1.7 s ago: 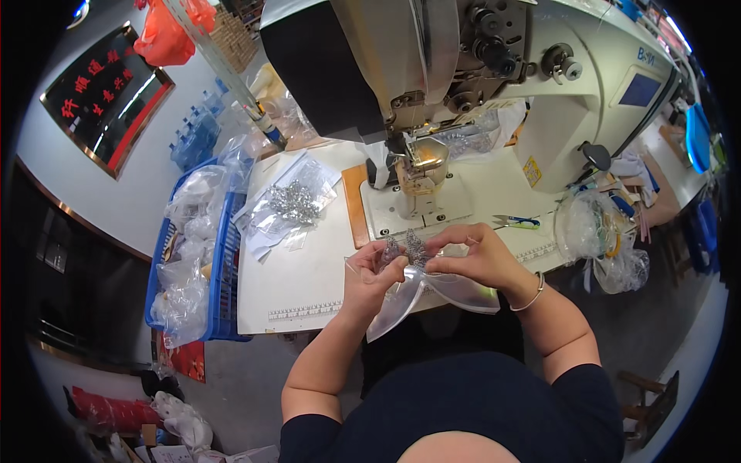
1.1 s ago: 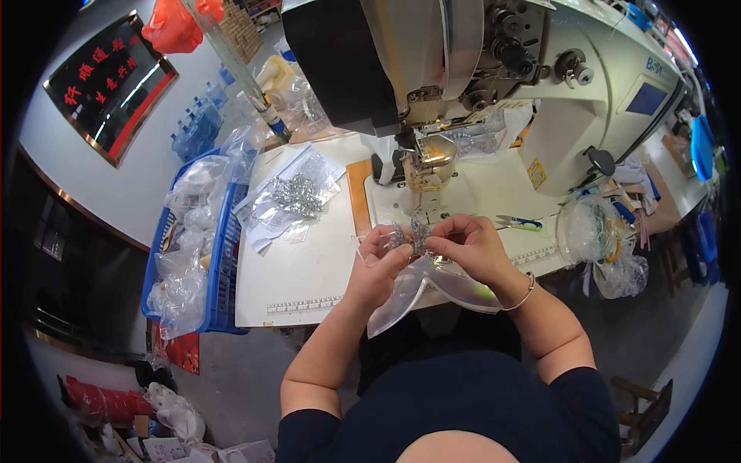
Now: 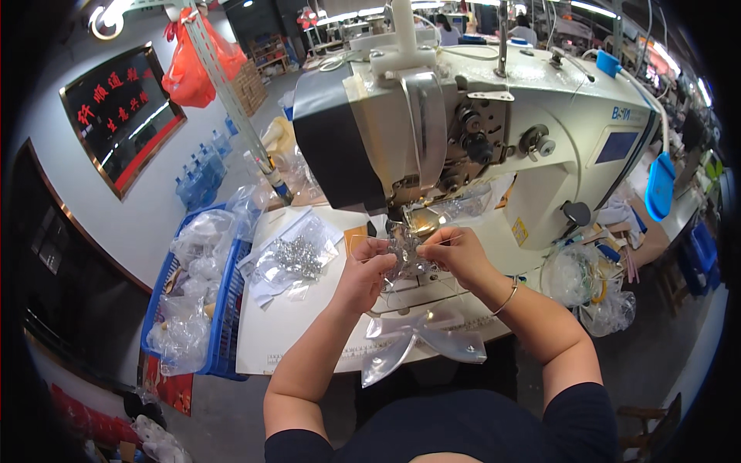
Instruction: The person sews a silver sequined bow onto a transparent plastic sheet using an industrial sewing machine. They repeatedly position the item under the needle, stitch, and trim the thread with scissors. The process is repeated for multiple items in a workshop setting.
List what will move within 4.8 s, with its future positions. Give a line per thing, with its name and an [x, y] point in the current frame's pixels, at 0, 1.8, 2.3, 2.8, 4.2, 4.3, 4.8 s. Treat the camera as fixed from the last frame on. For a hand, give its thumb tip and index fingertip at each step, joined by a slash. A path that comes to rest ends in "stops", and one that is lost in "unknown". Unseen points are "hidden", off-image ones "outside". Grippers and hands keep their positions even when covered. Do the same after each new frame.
silver sequined bow on clear plastic sheet: [408, 252] [410, 255] [410, 232] stops
left hand: [391, 257]/[389, 243] [403, 253]/[400, 247] [398, 224]/[399, 211] [390, 226]/[393, 208] [390, 227]/[394, 224] [390, 224]/[396, 222] [386, 226]/[393, 216]
right hand: [419, 250]/[427, 250] [424, 250]/[429, 252] [424, 219]/[436, 229] [426, 219]/[443, 230] [420, 218]/[422, 223] stops

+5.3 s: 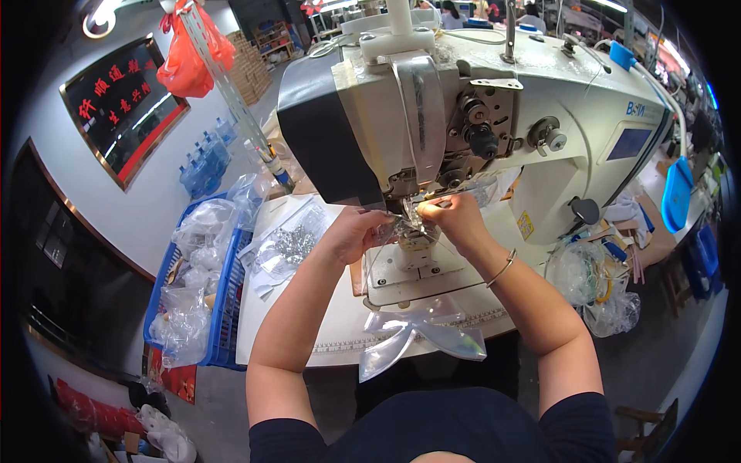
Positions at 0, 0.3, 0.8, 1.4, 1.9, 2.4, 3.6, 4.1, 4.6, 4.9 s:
silver sequined bow on clear plastic sheet: [408, 226] [409, 289] [398, 297] [404, 306] [412, 301] [369, 297] [394, 311] [398, 316] [394, 316] [404, 319]
green and blue thread scissors: hidden [496, 266] [506, 274] [449, 312] [469, 283] [431, 324] [392, 289] [396, 289] [413, 283] [400, 285]
left hand: [389, 218]/[395, 207] [399, 295]/[398, 272] [389, 309]/[385, 286] [391, 318]/[388, 292] [393, 314]/[379, 276] [368, 310]/[358, 279] [369, 311]/[388, 287] [369, 312]/[388, 286] [390, 319]/[384, 297] [395, 320]/[390, 296]
right hand: [423, 212]/[423, 218] [483, 273]/[486, 256] [507, 269]/[504, 256] [431, 307]/[439, 294] [440, 296]/[445, 287] [436, 322]/[426, 314] [386, 301]/[392, 283] [387, 299]/[398, 288] [399, 307]/[399, 280] [384, 302]/[392, 297]

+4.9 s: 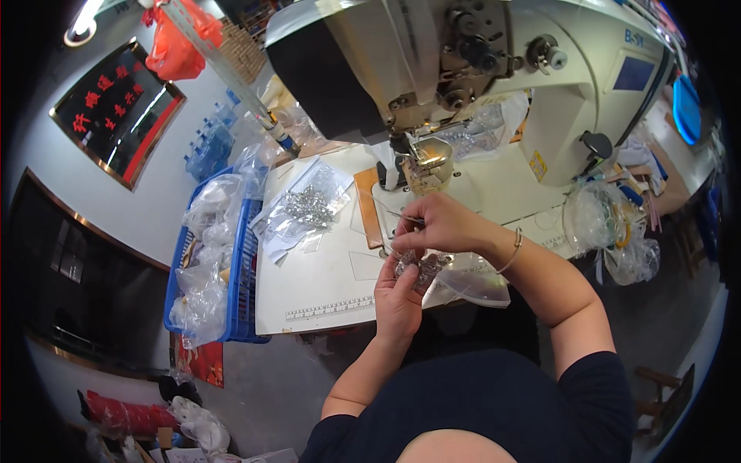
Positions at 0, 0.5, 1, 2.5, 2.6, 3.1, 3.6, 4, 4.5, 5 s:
silver sequined bow on clear plastic sheet: [420, 265] [389, 258] [409, 263] [406, 261] [405, 261] [394, 257] [411, 273] [395, 277] [412, 247] [439, 237]
green and blue thread scissors: [411, 219] [459, 199] [400, 229] [411, 233] [409, 229] [449, 212] [509, 215] stops
left hand: [411, 268]/[404, 243] [383, 266]/[374, 248] [386, 261]/[397, 236] [403, 268]/[395, 245] [404, 266]/[399, 244] [394, 263]/[389, 252] [401, 287]/[406, 289] [391, 297]/[400, 296] [402, 263]/[411, 258] [427, 255]/[438, 204]
right hand: [398, 247]/[406, 242] [440, 204]/[443, 199] [391, 243]/[398, 228] [399, 259]/[406, 244] [395, 253]/[406, 241] [428, 222]/[434, 206] [446, 318]/[435, 274] [479, 293]/[417, 288] [431, 245]/[435, 243] [456, 212]/[459, 209]

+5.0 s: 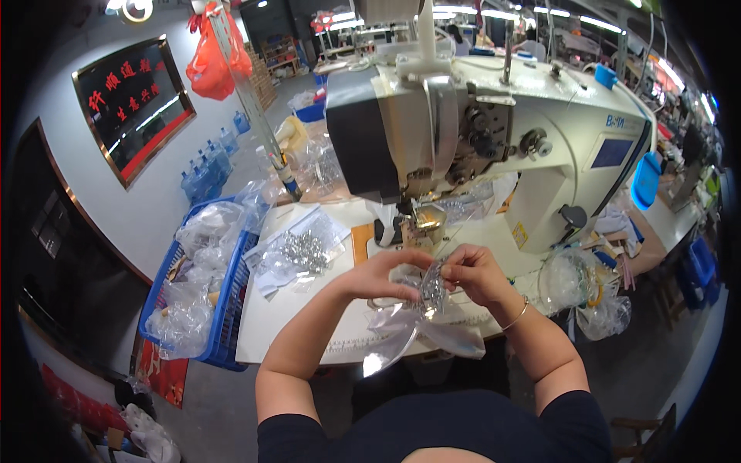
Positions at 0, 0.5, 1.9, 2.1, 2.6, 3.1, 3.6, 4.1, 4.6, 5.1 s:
silver sequined bow on clear plastic sheet: [428, 289] [427, 271] [418, 231] [418, 231] [419, 231] [419, 231] [418, 230] [420, 231] [421, 270] [377, 293]
left hand: [417, 303]/[430, 261] [411, 276]/[422, 260] [406, 225]/[410, 199] [399, 221]/[404, 186] [400, 217]/[403, 178] [404, 216]/[408, 181] [403, 214]/[406, 177] [402, 217]/[406, 190] [408, 292]/[406, 254] [355, 288]/[365, 277]
right hand: [445, 269]/[448, 267] [437, 256]/[439, 254] [429, 215]/[432, 203] [429, 216]/[432, 204] [427, 217]/[434, 209] [428, 217]/[437, 214] [426, 213]/[431, 205] [427, 216]/[431, 207] [435, 274]/[441, 274] [476, 280]/[476, 266]

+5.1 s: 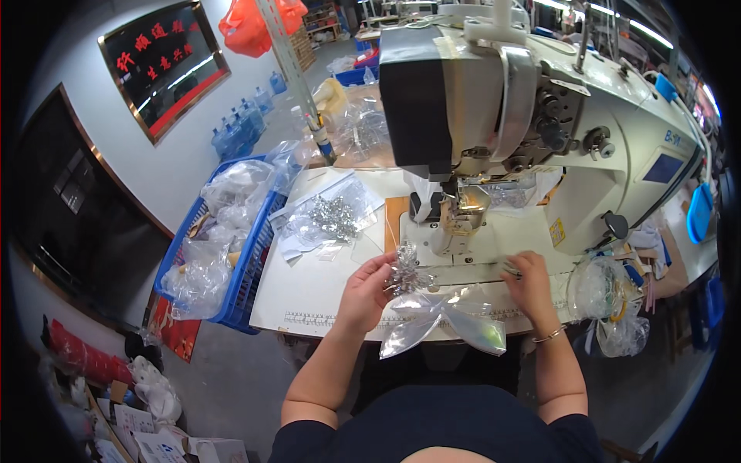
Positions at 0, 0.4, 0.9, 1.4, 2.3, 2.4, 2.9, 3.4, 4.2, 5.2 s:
silver sequined bow on clear plastic sheet: [406, 273] [415, 284] [427, 294] [439, 297] [439, 298] [438, 300] [444, 301] [443, 301] [437, 295] [434, 298]
green and blue thread scissors: [511, 270] [538, 263] [452, 284] [494, 284] [463, 317] hidden hidden hidden [465, 288] [449, 296]
left hand: [385, 265]/[396, 255] [392, 270]/[409, 264] [414, 276]/[428, 269] [422, 283]/[430, 273] [435, 303]/[434, 271] [434, 304]/[432, 272] [439, 307]/[435, 272] [439, 310]/[435, 273] [437, 305]/[440, 276] [431, 301]/[434, 277]
right hand: [508, 274]/[511, 259] [542, 268]/[538, 265] [447, 301]/[437, 295] [471, 301]/[474, 273] [468, 305]/[462, 290] [476, 290]/[478, 265] [465, 304]/[468, 293] [462, 305]/[465, 296] [456, 297]/[459, 287] [455, 314]/[455, 303]

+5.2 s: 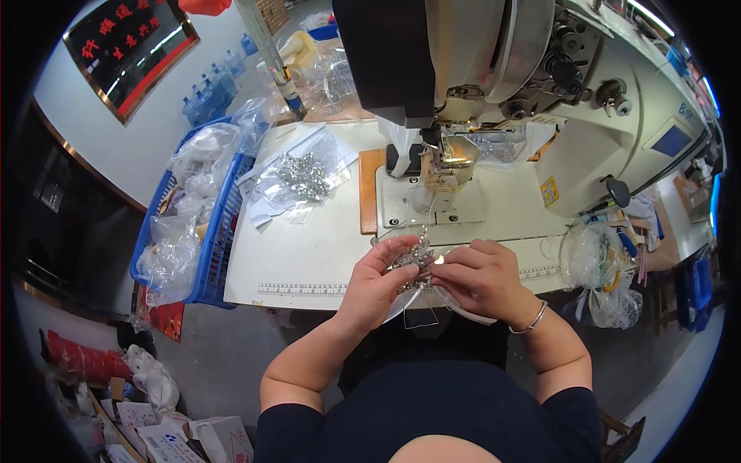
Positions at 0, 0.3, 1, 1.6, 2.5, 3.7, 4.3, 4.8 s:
silver sequined bow on clear plastic sheet: [416, 264] [415, 261] [417, 265] [419, 268] [400, 281] [402, 296] [397, 300] [398, 300]
green and blue thread scissors: [434, 269] [438, 270] [431, 273] [433, 277] [437, 299] [421, 329] [419, 330] [416, 332]
left hand: [413, 268]/[416, 240] [411, 267]/[413, 238] [414, 274]/[415, 243] [417, 278]/[418, 245] [373, 267]/[380, 236] [376, 282]/[390, 247] [370, 277]/[377, 246] [371, 294]/[375, 258]
right hand: [441, 282]/[440, 271] [446, 279]/[445, 264] [443, 279]/[440, 268] [439, 284]/[441, 271] [424, 293]/[419, 286] [430, 299]/[417, 303] stops

